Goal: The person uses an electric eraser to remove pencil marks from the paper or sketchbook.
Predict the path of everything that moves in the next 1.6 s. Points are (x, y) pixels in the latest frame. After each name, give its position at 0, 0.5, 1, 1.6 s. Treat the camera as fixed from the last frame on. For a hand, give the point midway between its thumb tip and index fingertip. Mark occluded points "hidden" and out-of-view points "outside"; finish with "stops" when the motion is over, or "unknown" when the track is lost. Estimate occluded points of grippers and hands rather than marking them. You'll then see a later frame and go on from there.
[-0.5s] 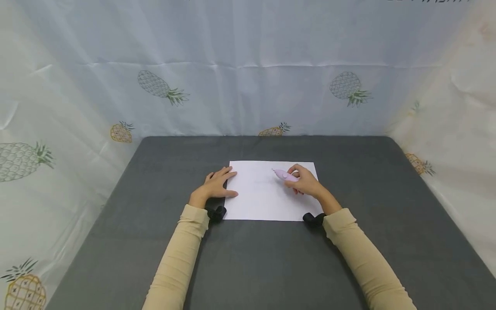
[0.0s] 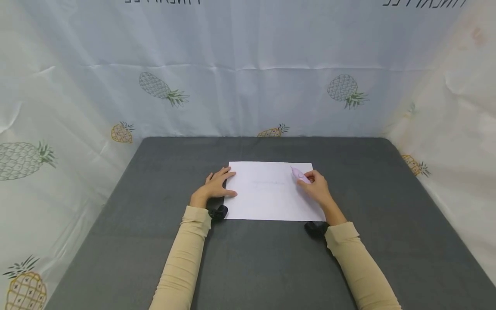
light purple electric eraser: (301, 177) (321, 179) (325, 186) (325, 187)
right hand: (303, 180) (323, 182) (327, 184) (326, 185)

